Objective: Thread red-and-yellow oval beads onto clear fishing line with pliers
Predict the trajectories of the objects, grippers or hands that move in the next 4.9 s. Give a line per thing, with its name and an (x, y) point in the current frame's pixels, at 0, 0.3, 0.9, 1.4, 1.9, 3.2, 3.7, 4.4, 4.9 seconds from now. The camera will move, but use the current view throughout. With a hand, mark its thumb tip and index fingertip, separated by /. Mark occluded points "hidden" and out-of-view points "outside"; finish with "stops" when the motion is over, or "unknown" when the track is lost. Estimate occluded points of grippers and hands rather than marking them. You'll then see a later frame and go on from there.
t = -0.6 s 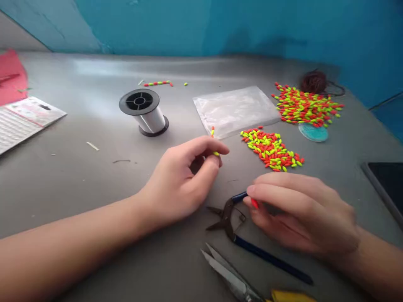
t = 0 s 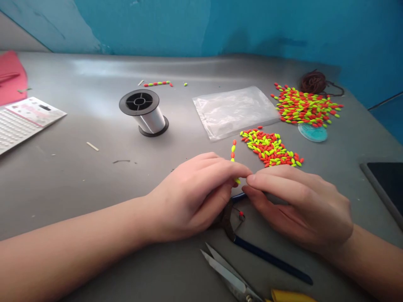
strand of red and yellow beads on clear line: (237, 180) (239, 180) (238, 176) (242, 185) (240, 173) (259, 189) (241, 177) (246, 187) (250, 192)
left hand: (229, 183)/(249, 180) (232, 184)/(250, 180) (232, 176)/(243, 172) (237, 187)/(252, 189) (226, 170)/(234, 169) (220, 163)/(230, 155) (235, 179)/(246, 174) (242, 190)/(247, 188) (244, 193)/(246, 191)
right hand: (251, 187)/(247, 185) (252, 190)/(245, 190) (256, 191)/(250, 194) (252, 186)/(247, 187) (257, 181)/(253, 186) (257, 189)/(256, 188) (256, 193)/(256, 184) (253, 185)/(251, 183) (256, 187)/(249, 189)

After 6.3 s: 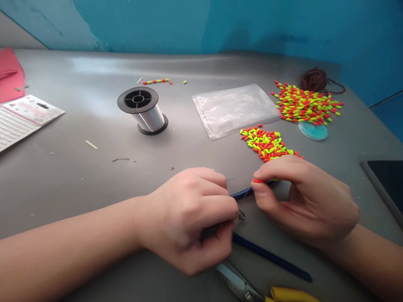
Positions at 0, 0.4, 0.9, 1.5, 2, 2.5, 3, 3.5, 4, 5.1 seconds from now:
strand of red and yellow beads on clear line: (256, 181) (258, 181) (261, 181) (263, 183) (237, 173) (247, 180) (250, 183) (253, 181) (255, 181) (261, 176)
left hand: (229, 222)/(230, 243) (226, 223)/(223, 246) (224, 224)/(222, 249) (227, 223)/(227, 242) (229, 181)/(237, 168) (236, 186)/(238, 182) (245, 191)/(250, 191) (234, 201)/(244, 209) (229, 222)/(238, 237) (233, 198)/(241, 202)
right hand: (254, 180)/(256, 186) (256, 178)/(256, 186) (256, 179)/(257, 185) (260, 179)/(260, 187) (256, 179)/(260, 175) (251, 187)/(255, 171) (253, 182)/(247, 189) (256, 179)/(255, 188) (257, 177)/(257, 186) (256, 180)/(259, 179)

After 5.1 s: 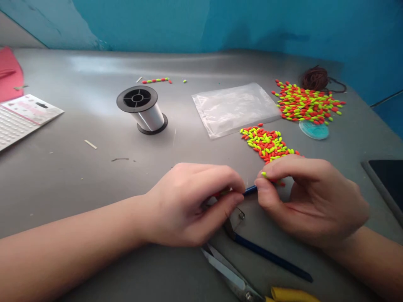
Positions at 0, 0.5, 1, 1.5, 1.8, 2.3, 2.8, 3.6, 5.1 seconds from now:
strand of red and yellow beads on clear line: (263, 175) (245, 183) (248, 182) (247, 185) (251, 183) (256, 182) (260, 180) (255, 179) (250, 184)
left hand: (235, 198)/(243, 202) (243, 189)/(244, 182) (234, 187)/(242, 184) (237, 191)/(242, 194) (230, 202)/(243, 218) (209, 230)/(204, 234) (215, 226)/(217, 241) (244, 185)/(251, 181) (221, 187)/(229, 191)
right hand: (258, 180)/(262, 178) (253, 182)/(251, 183) (254, 181)/(254, 184) (252, 183)/(251, 186) (254, 181)/(253, 188) (256, 180)/(254, 187) (257, 178)/(258, 187) (256, 182)/(260, 179) (253, 183)/(249, 185)

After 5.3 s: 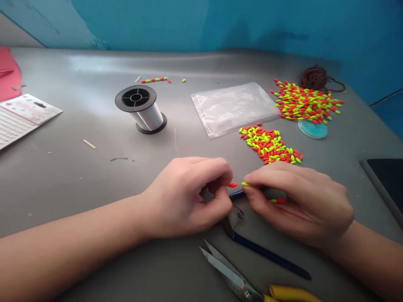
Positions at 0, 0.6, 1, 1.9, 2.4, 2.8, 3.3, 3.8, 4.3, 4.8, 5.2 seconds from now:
strand of red and yellow beads on clear line: (245, 185) (259, 178) (265, 175) (242, 191) (238, 192) (253, 186) (265, 175) (275, 173) (268, 187) (268, 247) hidden
left hand: (216, 190)/(222, 194) (205, 214)/(205, 216) (200, 217)/(200, 218) (219, 193)/(224, 199) (221, 194)/(227, 202) (216, 202)/(217, 213) (205, 216)/(204, 217) (200, 220)/(200, 218) (208, 159)/(214, 160) (200, 190)/(212, 171) unknown
right hand: (248, 183)/(244, 186) (258, 177)/(256, 180) (261, 175)/(263, 173) (246, 196)/(245, 186) (243, 191)/(237, 197) (251, 182)/(249, 190) (260, 176)/(260, 180) (262, 175)/(263, 175) (260, 168)/(262, 181) (239, 208)/(249, 218) unknown

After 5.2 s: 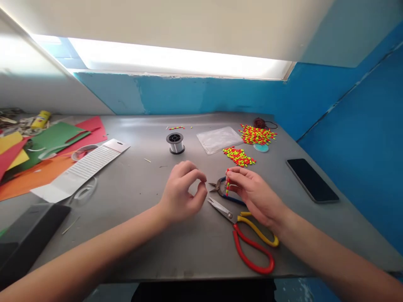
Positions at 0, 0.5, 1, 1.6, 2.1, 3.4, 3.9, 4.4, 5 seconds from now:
strand of red and yellow beads on clear line: (228, 184) (211, 200) (202, 202) hidden hidden hidden (215, 211) (216, 218) (261, 134)
scissors with red and yellow handles: (239, 226) (239, 226) (240, 222) (246, 210) (226, 221) (243, 220) (233, 226) stops
left hand: (206, 184)/(208, 185) (212, 184)/(220, 190) (208, 190)/(208, 198) (205, 193)/(198, 210) (203, 196)/(202, 217) (202, 195)/(197, 210) (215, 217)/(209, 225) (216, 223)/(210, 231) (183, 166)/(175, 151)
right hand: (225, 172)/(227, 175) (207, 184)/(210, 185) (242, 237)/(240, 228) (243, 231)/(252, 237) (229, 262)/(225, 247) (232, 247)/(244, 237) (230, 226)/(218, 211) (228, 223)/(220, 230) (259, 131)/(257, 133)

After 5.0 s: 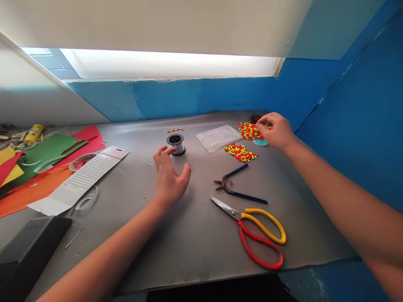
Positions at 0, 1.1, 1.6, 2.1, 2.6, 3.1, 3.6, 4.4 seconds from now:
black spool of clear fishing line: (176, 144) (206, 137) (187, 140) (190, 149) (193, 148) stops
left hand: (186, 165)/(178, 151) (213, 150)/(214, 127) (196, 151)/(191, 128) (199, 156)/(192, 142) (199, 155)/(192, 139) (246, 174)/(247, 184) (240, 183)/(237, 192) (239, 184)/(236, 192)
right hand: (257, 124)/(256, 126) (215, 119)/(208, 136) (235, 143)/(246, 157) (272, 163)/(275, 179) (264, 170)/(276, 189) (257, 176)/(261, 186) unknown

